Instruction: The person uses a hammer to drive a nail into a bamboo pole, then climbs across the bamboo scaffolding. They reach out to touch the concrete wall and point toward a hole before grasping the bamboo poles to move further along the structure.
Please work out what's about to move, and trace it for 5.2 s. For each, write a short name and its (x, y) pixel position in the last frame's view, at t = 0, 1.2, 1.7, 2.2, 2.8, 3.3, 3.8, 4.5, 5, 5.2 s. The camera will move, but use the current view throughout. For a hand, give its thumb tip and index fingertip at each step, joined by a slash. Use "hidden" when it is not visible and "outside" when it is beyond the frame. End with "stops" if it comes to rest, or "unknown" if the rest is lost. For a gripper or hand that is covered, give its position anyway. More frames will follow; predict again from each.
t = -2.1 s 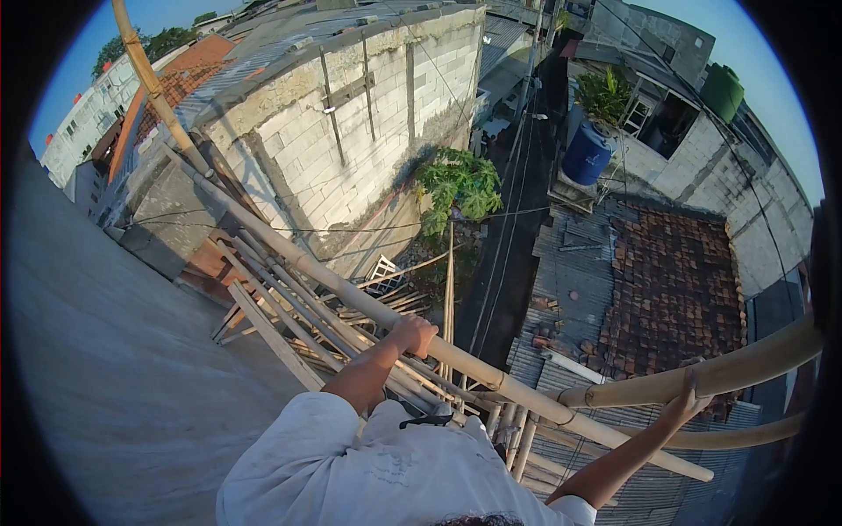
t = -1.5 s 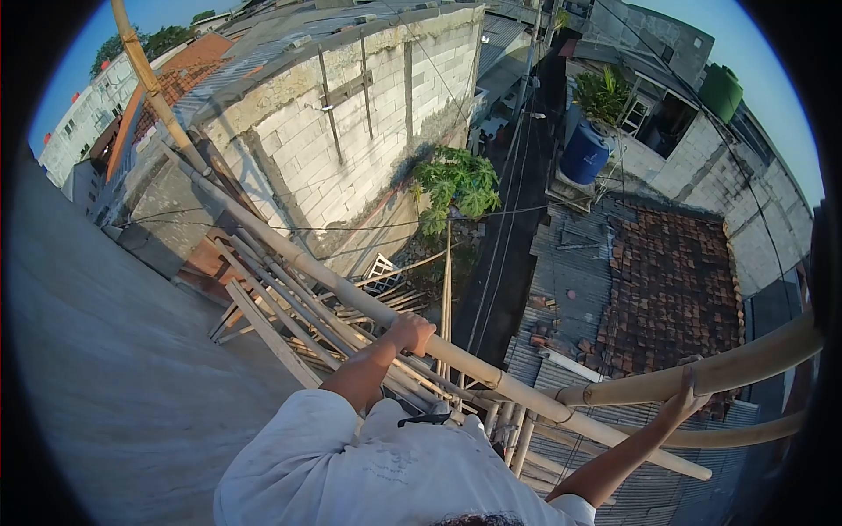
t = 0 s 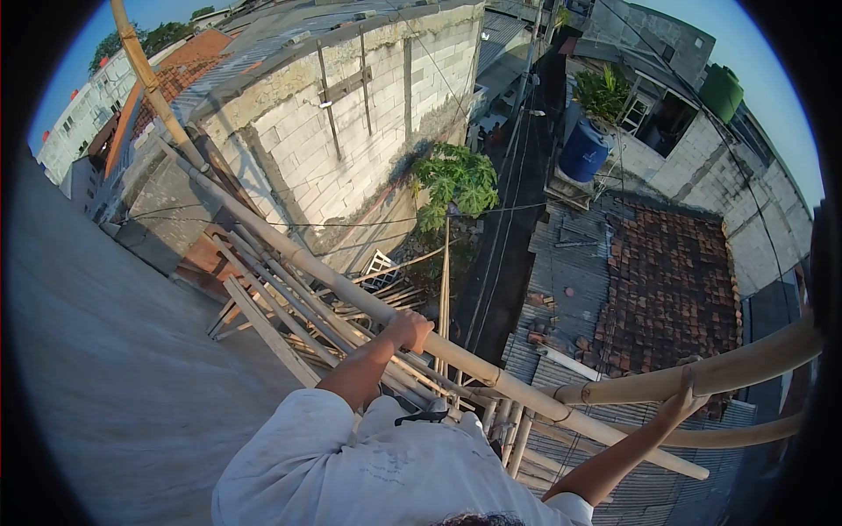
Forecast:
right hand: (687, 369)/(714, 357) (687, 369)/(696, 360) stops

